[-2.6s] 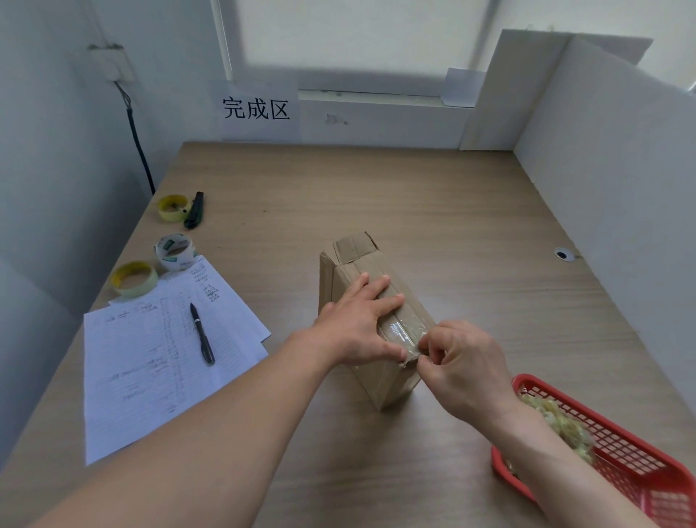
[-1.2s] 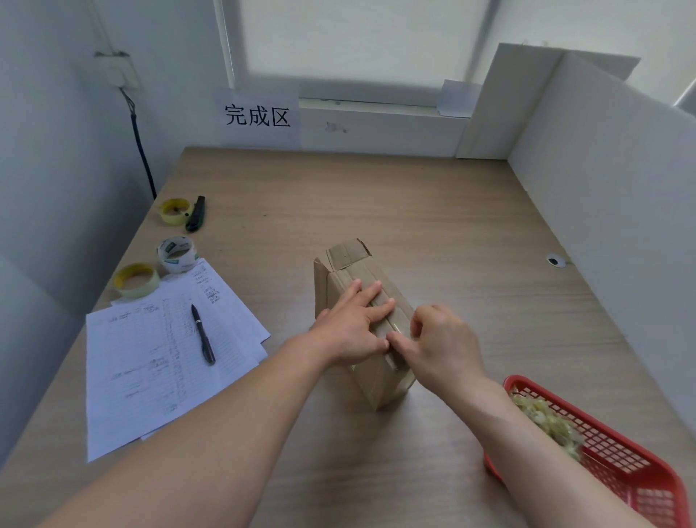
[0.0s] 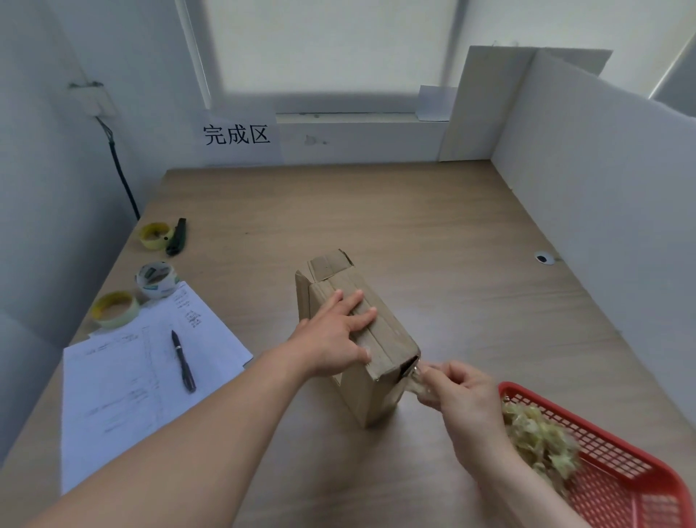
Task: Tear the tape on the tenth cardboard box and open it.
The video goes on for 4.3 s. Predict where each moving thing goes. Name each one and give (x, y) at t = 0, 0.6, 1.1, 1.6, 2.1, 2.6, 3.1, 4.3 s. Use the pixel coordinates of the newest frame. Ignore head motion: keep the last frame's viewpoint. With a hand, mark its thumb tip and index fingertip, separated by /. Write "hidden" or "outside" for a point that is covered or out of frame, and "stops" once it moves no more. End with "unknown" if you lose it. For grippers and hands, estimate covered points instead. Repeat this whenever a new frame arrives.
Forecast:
brown cardboard box: (359, 335) (350, 340) (330, 356) (318, 363) (316, 374) (331, 376) (343, 382) (305, 421)
strip of clear yellowish packing tape: (414, 373) (402, 375) (396, 321) (376, 334) (391, 336) (396, 345) (416, 341) (305, 378)
left hand: (368, 352)/(375, 306) (358, 410)/(372, 306) (375, 368)/(380, 295) (369, 380)/(353, 313) (361, 404)/(369, 339) (379, 408)/(387, 353) (377, 427)/(387, 375) (299, 475)/(254, 428)
right hand: (421, 369)/(436, 391) (409, 369)/(407, 364) (399, 316)/(406, 326) (385, 331)/(391, 344) (392, 317)/(395, 325) (404, 308)/(403, 320) (419, 311)/(419, 334) (295, 358)/(328, 378)

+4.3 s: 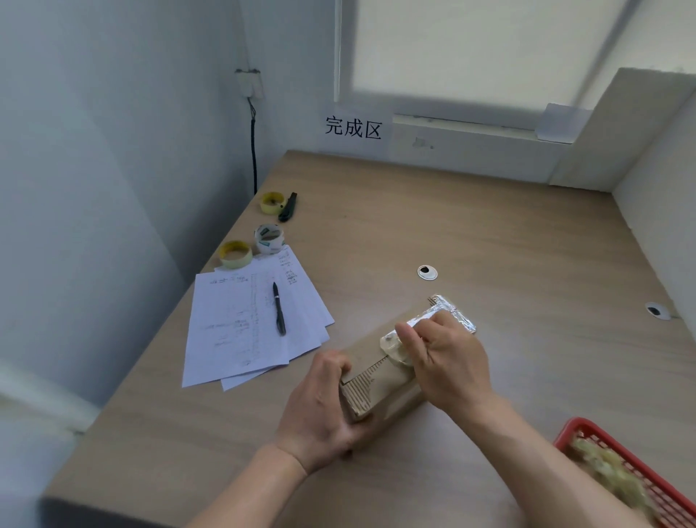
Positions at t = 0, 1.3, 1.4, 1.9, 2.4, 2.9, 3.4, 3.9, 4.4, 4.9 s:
brown cardboard box: (394, 376) (385, 350) (385, 347) (378, 352) (379, 360) (351, 371) (348, 369) (350, 368) (349, 371) (350, 411)
strip of clear yellowish packing tape: (400, 341) (431, 301) (426, 296) (425, 296) (450, 295) (412, 317) (416, 325) (428, 326) (414, 319) (430, 334)
left hand: (380, 416)/(352, 368) (351, 388)/(332, 341) (350, 384)/(330, 339) (378, 364)/(374, 308) (359, 383)/(361, 317) (327, 385)/(335, 329) (366, 374)/(353, 327) (369, 368)/(354, 325) (370, 369)/(357, 329) (361, 354)/(356, 327)
right hand: (400, 320)/(417, 349) (444, 285)/(450, 308) (441, 282)/(450, 312) (414, 302)/(436, 313) (455, 281)/(452, 289) (387, 323)/(406, 310) (426, 310)/(423, 333) (444, 305)/(458, 305) (418, 325)/(431, 348) (437, 309)/(433, 326)

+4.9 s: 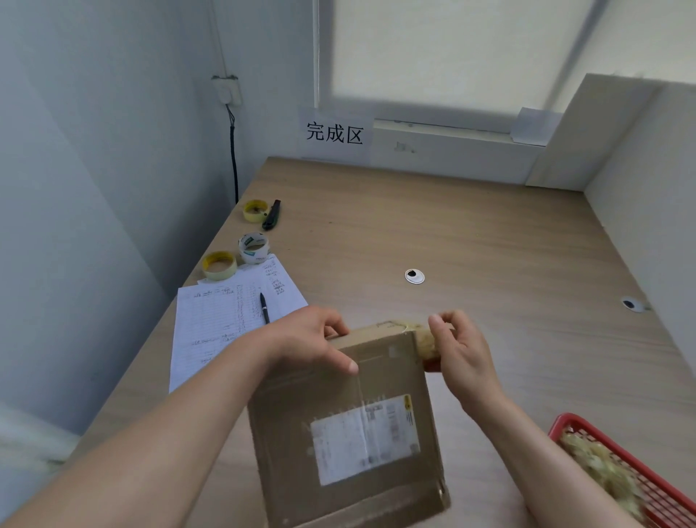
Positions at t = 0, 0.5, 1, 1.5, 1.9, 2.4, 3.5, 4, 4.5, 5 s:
brown cardboard box: (348, 425) (308, 455) (302, 464) stops
strip of clear yellowish packing tape: (424, 341) (413, 425) (399, 419) (385, 412) hidden hidden hidden hidden hidden (394, 410)
left hand: (357, 366)/(350, 337) (352, 438)/(326, 387) stops
right hand: (430, 316)/(427, 333) (401, 423)/(413, 408) (381, 414)/(362, 404) (383, 418)/(379, 410) (385, 421)/(382, 426) (389, 421)/(372, 394) (388, 431)/(383, 434) (394, 422)/(382, 418) (376, 410)/(380, 414) (396, 413)/(382, 394)

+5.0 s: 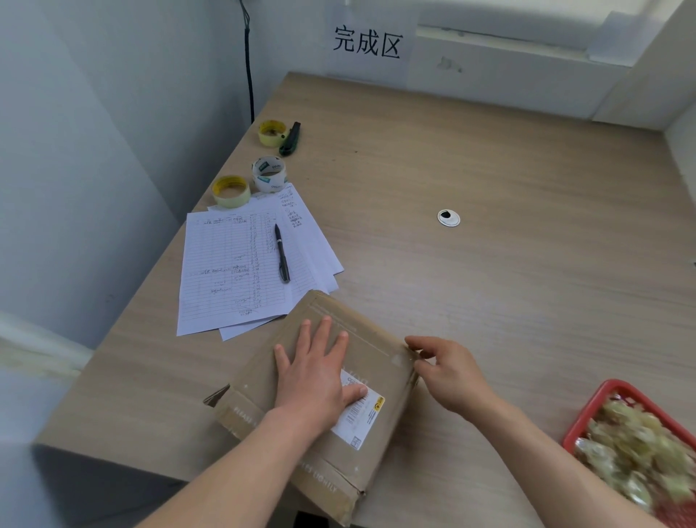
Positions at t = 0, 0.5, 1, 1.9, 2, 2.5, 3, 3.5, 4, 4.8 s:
brown cardboard box: (314, 403) (315, 406) (315, 406) (315, 408) (314, 407) (318, 406) (329, 396) (341, 362) (336, 372) (407, 385)
strip of clear yellowish packing tape: (416, 358) (432, 387) (426, 385) (427, 386) (422, 388) (435, 387) (439, 345) (445, 293) (452, 317) (522, 318)
left hand: (366, 379)/(342, 324) (365, 388)/(346, 329) (363, 390)/(346, 330) (363, 392)/(347, 332) (363, 393)/(347, 332) (365, 392)/(346, 331) (379, 383)/(363, 289) (383, 352)/(389, 288) (385, 361)/(392, 299) (448, 402)/(470, 345)
right hand: (420, 362)/(404, 340) (430, 377)/(421, 370) (426, 380)/(406, 361) (413, 390)/(402, 354) (412, 388)/(399, 384) (412, 369)/(430, 371) (453, 327)/(442, 340) (461, 259)/(456, 268) (437, 309)/(431, 330) (541, 312)/(510, 312)

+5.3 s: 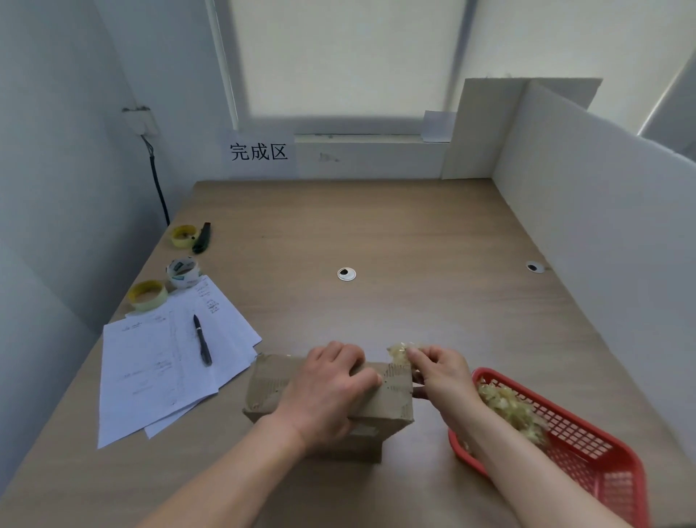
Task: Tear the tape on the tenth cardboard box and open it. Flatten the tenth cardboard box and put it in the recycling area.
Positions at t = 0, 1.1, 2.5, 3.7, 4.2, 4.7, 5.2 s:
brown cardboard box: (329, 403) (352, 388) (378, 383) (347, 361) (319, 350) (320, 348) (331, 331)
strip of clear yellowish packing tape: (400, 354) (472, 388) (496, 406) hidden hidden hidden hidden
left hand: (360, 426)/(373, 382) (378, 410)/(391, 369) (410, 395)/(414, 346) (322, 345)/(300, 328) (271, 356)/(278, 331) (296, 349)/(254, 292) (244, 384)/(293, 349)
right hand: (407, 348)/(404, 366) (478, 376)/(487, 375) (502, 406)/(512, 427) (413, 323)/(403, 315) (361, 361)/(373, 330) (353, 352)/(366, 342) (423, 336)/(403, 314)

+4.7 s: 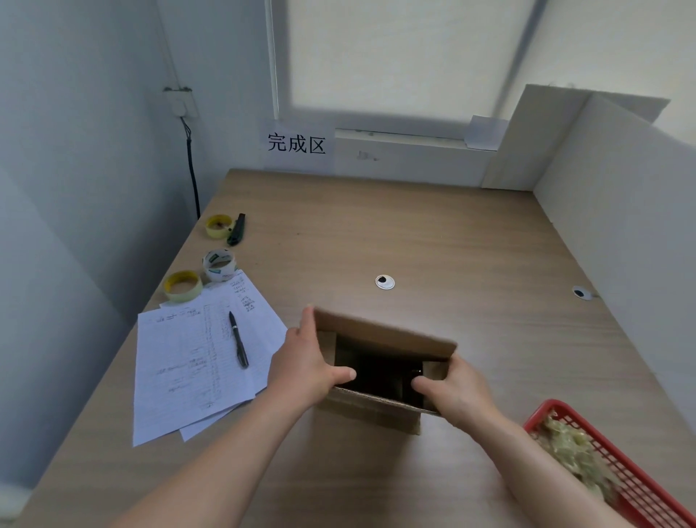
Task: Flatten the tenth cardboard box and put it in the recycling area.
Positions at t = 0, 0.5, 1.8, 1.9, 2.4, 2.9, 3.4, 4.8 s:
brown cardboard box: (378, 370) (392, 354) (353, 451) (352, 450) (358, 450) (358, 464) outside hidden
left hand: (355, 369)/(310, 302) (299, 403)/(349, 367) (341, 467)/(334, 393) (343, 445)/(332, 393) (340, 431)/(323, 394) (354, 474)/(322, 443) outside unknown
right hand: (415, 378)/(426, 367) (495, 370)/(470, 343) (352, 412)/(363, 376) (362, 400)/(376, 370) (367, 408)/(376, 380) (368, 460)/(370, 425) (392, 503)/(413, 497) unknown

